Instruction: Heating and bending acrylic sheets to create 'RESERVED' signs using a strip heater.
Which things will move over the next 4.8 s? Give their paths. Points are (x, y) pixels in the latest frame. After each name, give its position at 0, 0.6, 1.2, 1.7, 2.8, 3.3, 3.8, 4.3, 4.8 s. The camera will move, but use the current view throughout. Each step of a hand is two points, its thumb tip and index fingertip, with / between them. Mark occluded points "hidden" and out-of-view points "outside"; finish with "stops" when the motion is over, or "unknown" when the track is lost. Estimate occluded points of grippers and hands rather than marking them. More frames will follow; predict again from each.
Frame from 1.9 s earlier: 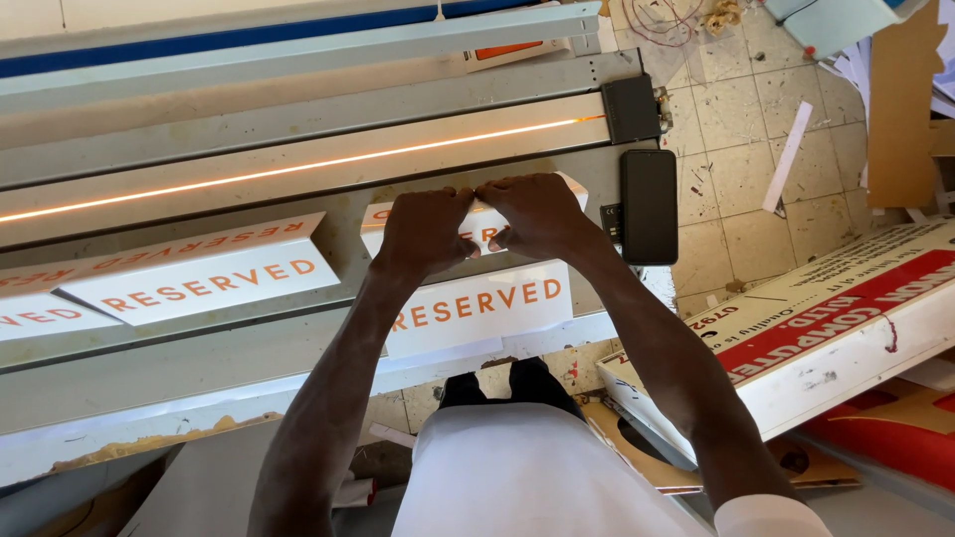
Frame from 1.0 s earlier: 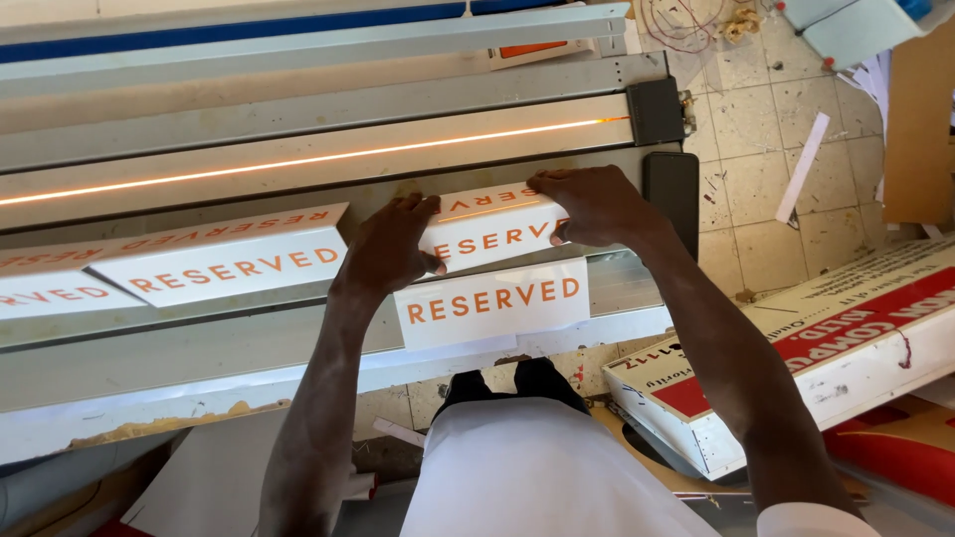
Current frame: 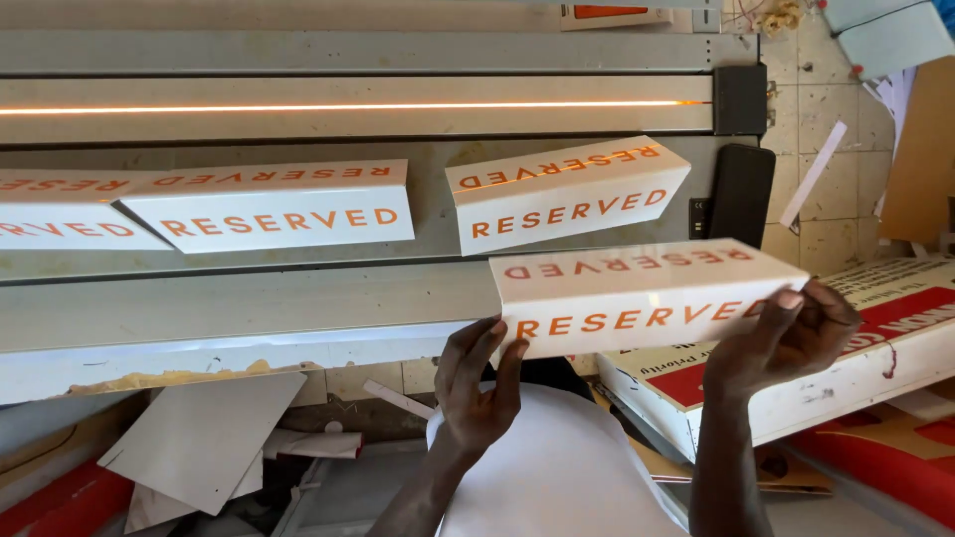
white acrylic RESERVED sign: (642, 295) (571, 183) (563, 181) (558, 182) (584, 176) (576, 181) (561, 306) (565, 300) (561, 282)
left hand: (518, 343)/(501, 330) (483, 243)/(437, 208) (481, 244)/(451, 206) (466, 253)/(428, 217) (463, 279)/(452, 238) (484, 259)/(456, 216) (465, 336)/(460, 367) (474, 286)/(465, 319) (488, 228)/(461, 203)
right hand: (798, 294)/(805, 293) (681, 187)/(711, 151) (680, 183)/(709, 155) (686, 182)/(713, 153) (702, 184)/(741, 161) (691, 182)/(721, 157) (698, 293)/(685, 285) (691, 292)/(686, 291) (666, 238)/(671, 232)

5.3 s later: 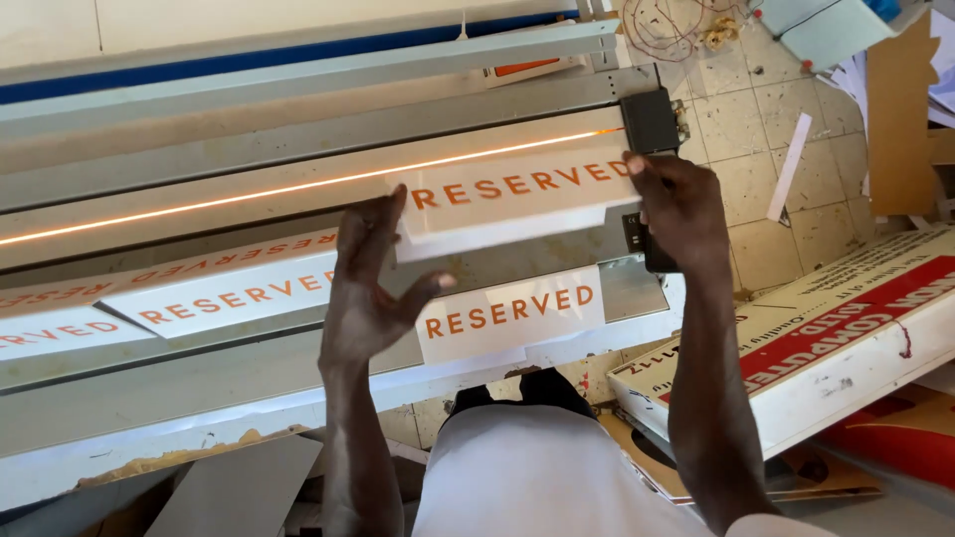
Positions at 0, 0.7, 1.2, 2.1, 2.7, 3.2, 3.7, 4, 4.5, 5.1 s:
white acrylic RESERVED sign: (515, 194) (480, 125) (493, 120) (497, 124) (478, 130) (490, 129) stops
left hand: (457, 276)/(401, 191) (408, 116)/(367, 98) (488, 174)/(436, 94) (487, 181)/(434, 86) (417, 190)/(406, 88) (497, 180)/(478, 85) (495, 181)/(481, 86) (493, 179)/(481, 83) (494, 177)/(486, 85) (495, 177)/(488, 89)
right hand: (637, 156)/(625, 168) (561, 82)/(591, 103) (556, 82)/(565, 107) (555, 177)/(526, 71) (559, 174)/(524, 74) (546, 181)/(528, 74) (550, 184)/(522, 79) (545, 180)/(522, 72) (542, 178)/(522, 73) (542, 181)/(523, 82)

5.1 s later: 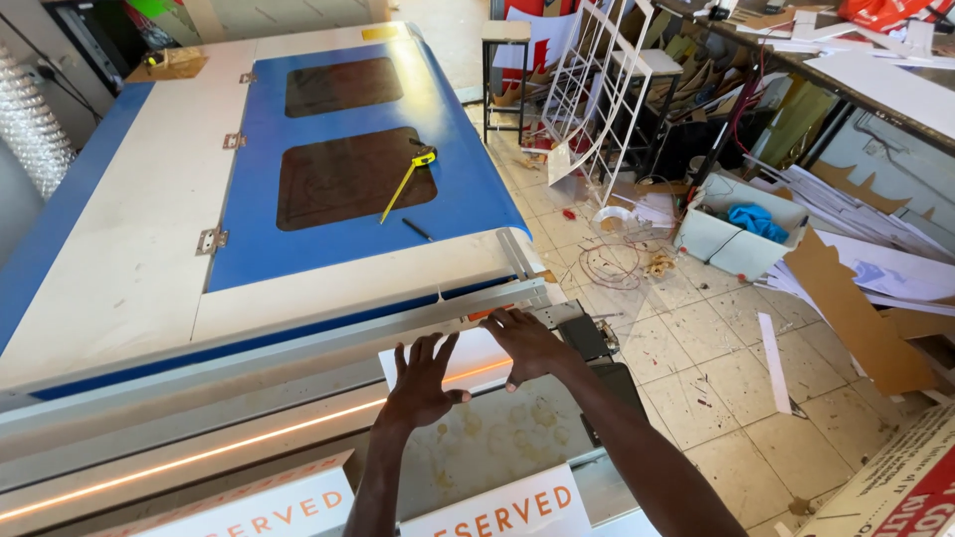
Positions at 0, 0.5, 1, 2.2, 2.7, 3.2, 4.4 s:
left hand: (469, 396)/(457, 335) (464, 363)/(430, 334) (456, 352)/(437, 332) (461, 349)/(440, 335) (459, 349)/(440, 335) (457, 347)/(438, 335) (453, 344)/(438, 333)
right hand: (507, 396)/(482, 328) (508, 393)/(483, 324) (510, 392)/(486, 323) (479, 343)/(482, 321) stops

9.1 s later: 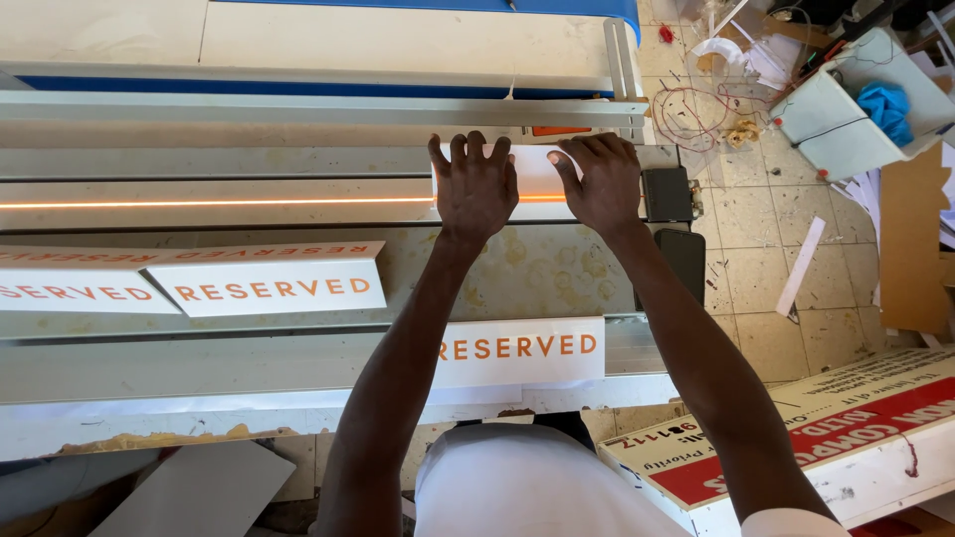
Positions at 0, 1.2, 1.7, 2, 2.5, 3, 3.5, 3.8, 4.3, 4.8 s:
white acrylic RESERVED sign: (530, 182) (538, 217) (529, 210) (533, 211) (535, 257) stops
left hand: (507, 159)/(503, 143) (502, 249)/(522, 184) (486, 232)/(522, 217) (518, 257)/(527, 227) (469, 284)/(440, 217) (466, 288)/(445, 236) stops
right hand: (551, 155)/(559, 144) (559, 248)/(563, 184) (617, 235)/(619, 194) (607, 245)/(612, 197) (595, 293)/(596, 225) (593, 292)/(598, 239) stops

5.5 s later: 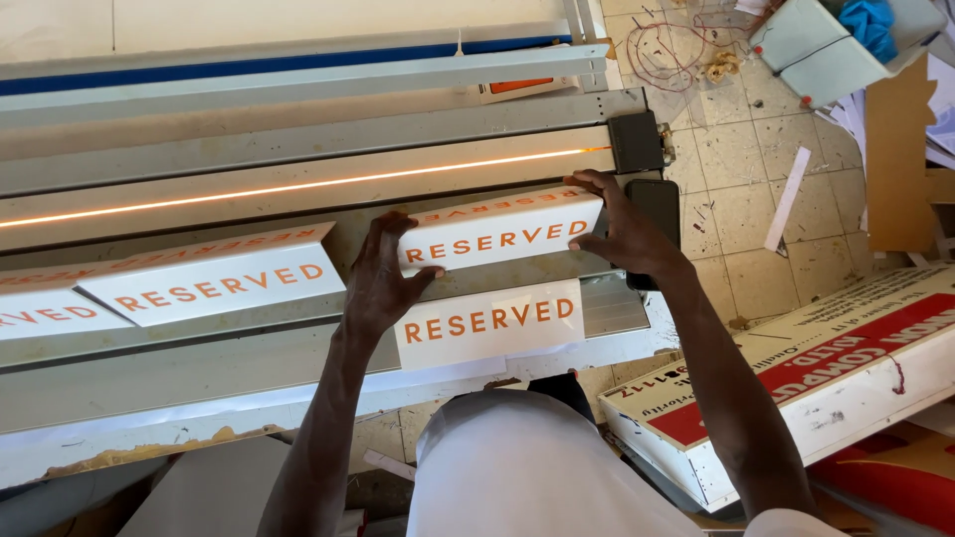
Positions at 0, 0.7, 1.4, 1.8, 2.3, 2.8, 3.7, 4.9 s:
left hand: (440, 274)/(413, 224) (443, 262)/(420, 218) (447, 257)/(426, 216) (445, 261)/(427, 219) (444, 262)/(430, 218) (443, 262)/(429, 214) (443, 265)/(414, 217) (478, 267)/(482, 213)
right hand: (565, 247)/(574, 177) (569, 246)/(567, 196) (569, 251)/(562, 213) (572, 248)/(563, 209) (571, 250)/(561, 209) (570, 250)/(560, 209) (569, 250)/(559, 204) (565, 253)/(556, 202)

